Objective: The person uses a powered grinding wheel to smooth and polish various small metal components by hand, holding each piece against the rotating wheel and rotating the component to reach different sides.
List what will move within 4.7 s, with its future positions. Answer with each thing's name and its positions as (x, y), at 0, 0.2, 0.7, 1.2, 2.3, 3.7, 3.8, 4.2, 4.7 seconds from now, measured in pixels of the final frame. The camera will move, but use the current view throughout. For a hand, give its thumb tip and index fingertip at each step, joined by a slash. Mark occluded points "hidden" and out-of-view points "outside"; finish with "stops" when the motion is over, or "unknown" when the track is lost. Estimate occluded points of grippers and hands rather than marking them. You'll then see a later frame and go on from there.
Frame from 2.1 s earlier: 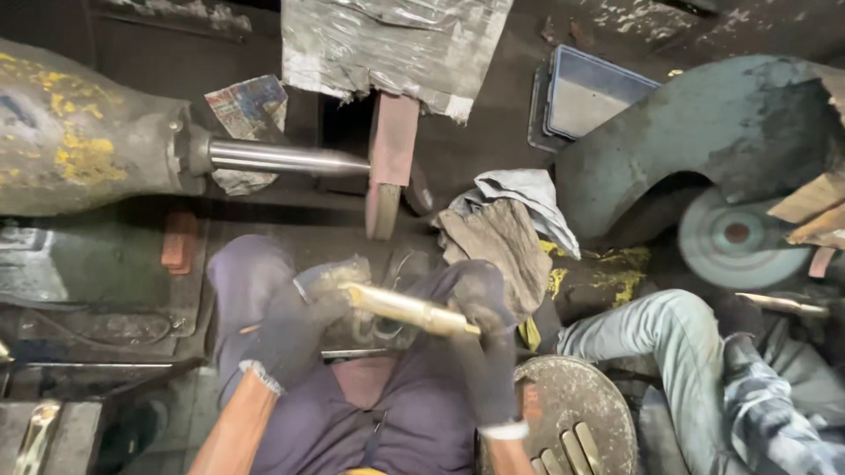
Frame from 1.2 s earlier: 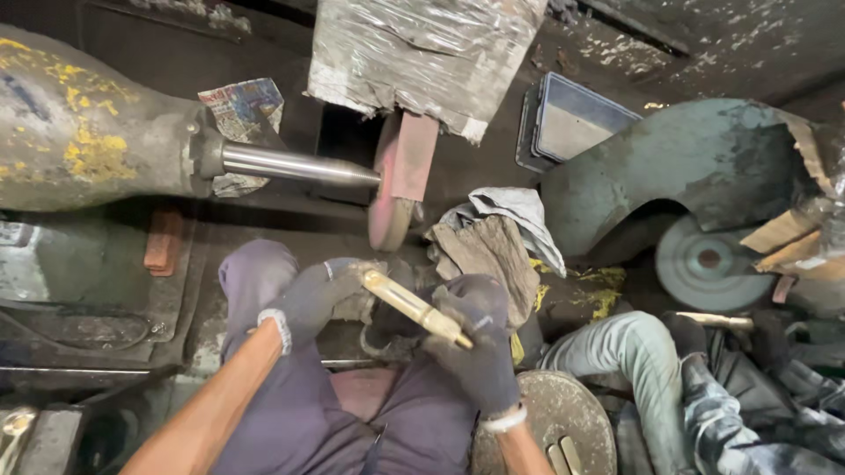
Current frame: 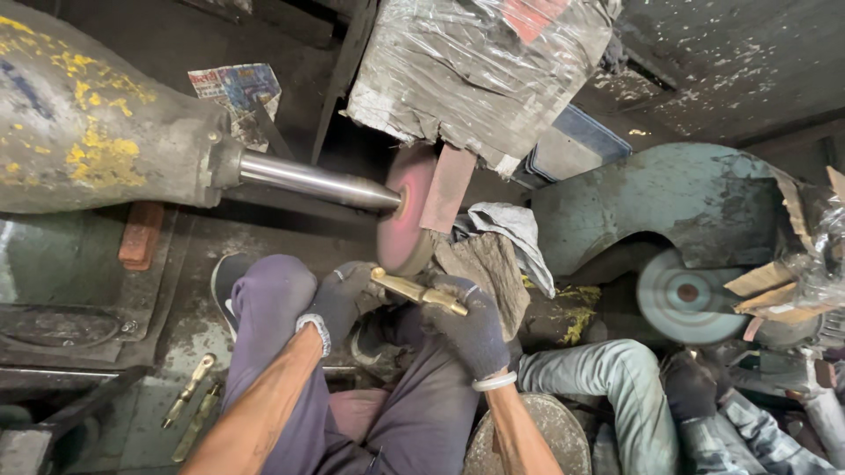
brass lever handle: (419, 292) (417, 289) (413, 285) (410, 280) (413, 456) (377, 308) (363, 293) (358, 288) (362, 279)
small red-brown polishing compound block: (495, 439) (495, 439) (495, 439) (495, 439) (495, 439) (502, 414) (507, 416) (405, 340) (368, 300)
left hand: (366, 269)/(380, 266) (365, 265)/(380, 265) (364, 260)/(381, 266) (361, 256)/(376, 264) (442, 381)/(453, 356) (342, 295)/(353, 280) (329, 283)/(342, 276) (326, 274)/(336, 266) (330, 266)/(339, 250)
right hand: (430, 310)/(435, 283) (429, 304)/(432, 280) (424, 293)/(426, 279) (423, 288)/(423, 278) outside/(385, 453) (492, 424)/(501, 411) (498, 429)/(502, 403) (410, 342)/(393, 341) (378, 298)/(359, 298)

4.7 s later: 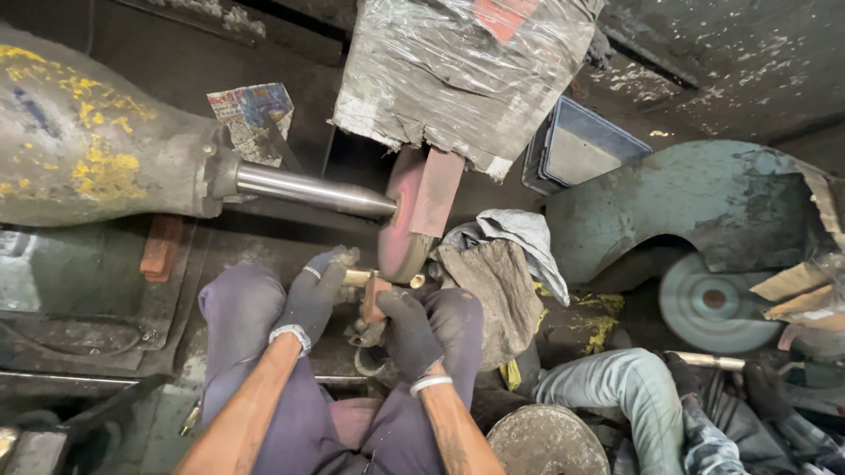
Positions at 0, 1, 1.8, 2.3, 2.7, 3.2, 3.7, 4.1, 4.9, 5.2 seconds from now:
brass lever handle: (371, 278) (409, 340) (394, 300) (378, 290) (391, 291) (375, 282) (380, 280) stops
small red-brown polishing compound block: (375, 298) hidden (526, 435) stops
left hand: (338, 266)/(348, 250) (361, 308)/(383, 301) (349, 275)/(367, 280) (333, 266)/(354, 272) (347, 261)/(361, 269) (332, 256)/(354, 266) (340, 252)/(353, 265) (346, 249)/(355, 267) stops
right hand: (386, 296)/(367, 297) (515, 405)/(529, 391) (436, 329)/(438, 315) (420, 320)/(420, 320) (431, 315)/(430, 309) (422, 309)/(418, 301) (427, 302)/(428, 293) (433, 296)/(430, 290) stops

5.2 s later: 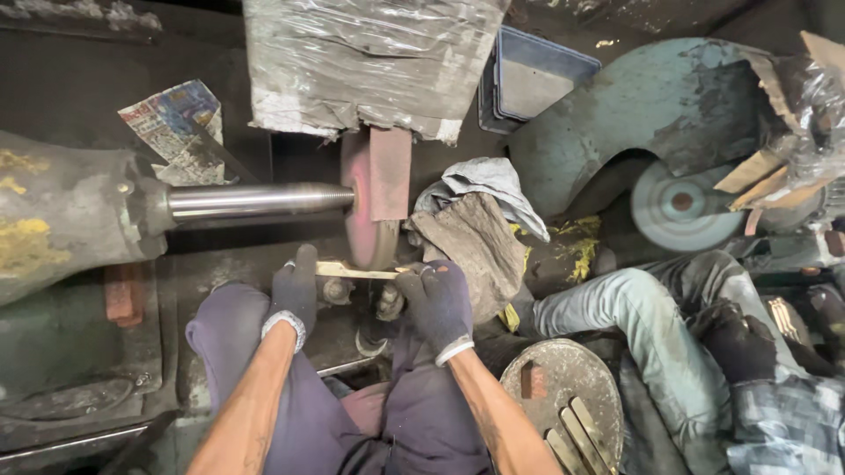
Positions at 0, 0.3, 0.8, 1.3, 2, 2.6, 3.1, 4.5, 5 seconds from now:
brass lever handle: (354, 272) (342, 276) (391, 376) (390, 372) (327, 305) (341, 288) (347, 282) (336, 286) (330, 288)
left hand: (307, 249)/(323, 264) (300, 255)/(325, 272) (381, 309)/(398, 298) (349, 331)/(371, 305) (295, 321)/(300, 290) (323, 292)/(326, 273) (318, 285)/(313, 263) (306, 283)/(299, 278) (300, 285)/(290, 280)
right hand: (399, 281)/(398, 280) (394, 294)/(384, 284) (385, 461)/(380, 427) (434, 420)/(440, 385) (373, 301)/(359, 290) (380, 287)/(367, 278) (384, 285)/(371, 272) (375, 279)/(359, 278) (369, 284)/(355, 289)

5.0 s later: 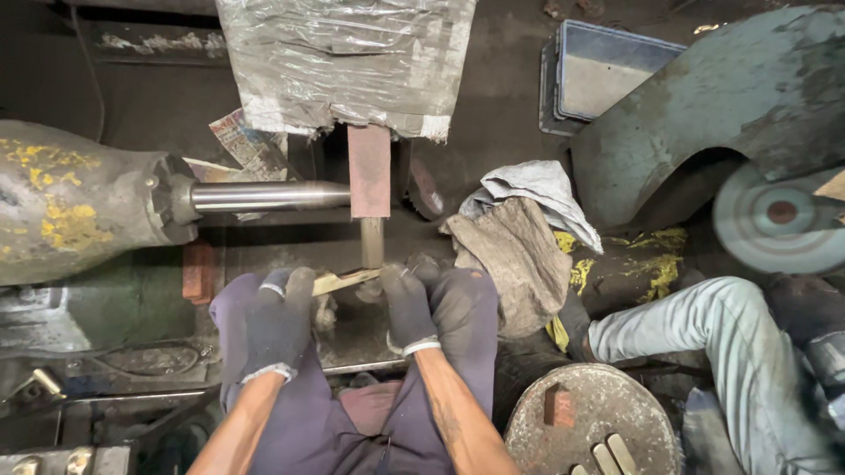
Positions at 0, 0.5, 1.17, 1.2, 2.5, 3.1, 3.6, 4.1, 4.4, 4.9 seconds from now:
brass lever handle: (341, 280) (345, 281) (390, 364) (390, 376) (384, 454) (376, 315) (384, 285) (380, 280) (389, 283) (383, 275)
left hand: (304, 275)/(300, 271) (314, 280)/(318, 269) (319, 367)/(335, 353) (315, 387)/(335, 367) (356, 376)/(380, 369) (308, 316)/(329, 303) (325, 282)/(341, 278) (322, 278)/(338, 280) (335, 276)/(349, 291) (335, 268)/(350, 276)
right hand: (384, 278)/(372, 283) (387, 278)/(377, 287) (375, 408)/(364, 375) (372, 424)/(361, 384) outside/(372, 461) (408, 326)/(414, 297) (418, 300)/(410, 294) (415, 297)/(411, 292) (420, 295)/(417, 290) (424, 282)/(416, 265)

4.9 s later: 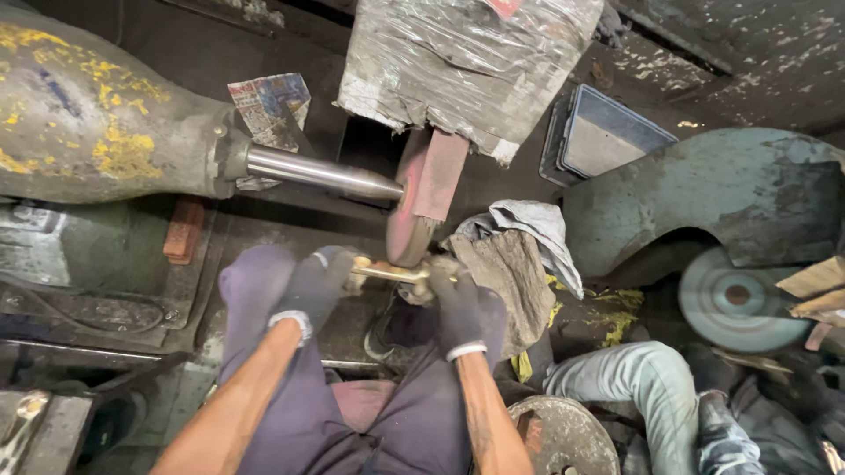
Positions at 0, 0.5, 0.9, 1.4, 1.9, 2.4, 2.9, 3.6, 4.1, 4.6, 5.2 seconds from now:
brass lever handle: (393, 273) (380, 269) (407, 273) (407, 273) (381, 263) (414, 274) (406, 313) (370, 272) (386, 276) (368, 260) (397, 437)
left hand: (348, 256)/(359, 267) (330, 252)/(342, 265) (361, 250)/(364, 258) (359, 254)/(365, 260) (329, 251)/(332, 260) (368, 255)/(372, 264) (345, 293)/(367, 291) (329, 257)/(340, 267) (330, 259)/(345, 255) (333, 241)/(340, 259) (405, 346)/(423, 346)
right hand: (430, 288)/(427, 271) (419, 281)/(415, 264) (445, 273)/(439, 273) (446, 266)/(438, 268) (418, 270)/(414, 262) (450, 282)/(452, 273) (436, 329)/(444, 303) (409, 269)/(401, 270) (420, 287)/(417, 280) (410, 259)/(404, 258) outside

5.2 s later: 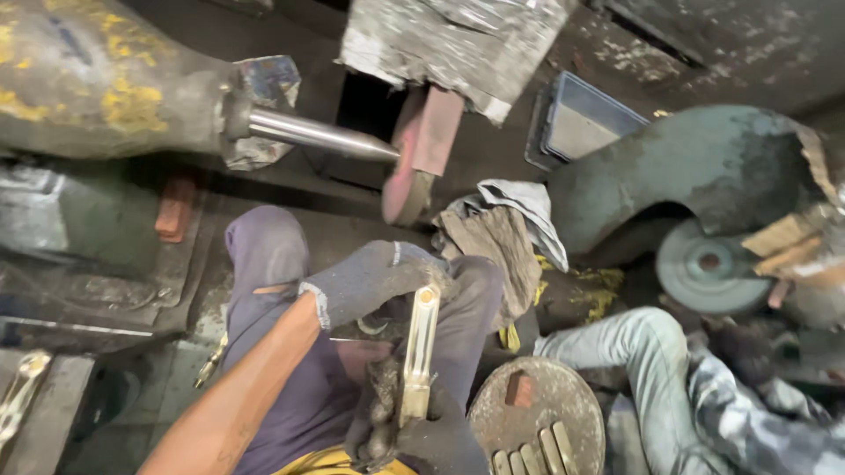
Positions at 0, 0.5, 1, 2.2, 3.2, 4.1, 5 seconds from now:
brass lever handle: (420, 359) (418, 376) (413, 354) (416, 249) (400, 351) (395, 287) (399, 256)
left hand: (425, 278)/(439, 282) (422, 291)/(438, 289) (406, 287)/(427, 287) (389, 227)/(399, 234) (388, 290)/(406, 278) (387, 242)/(399, 246) (385, 228)/(389, 230)
right hand: (399, 446)/(382, 401) (396, 443)/(397, 376) (388, 431)/(391, 381) (415, 270)/(415, 280) (373, 431)/(380, 387) (397, 299)/(381, 288) (406, 250)/(396, 242)

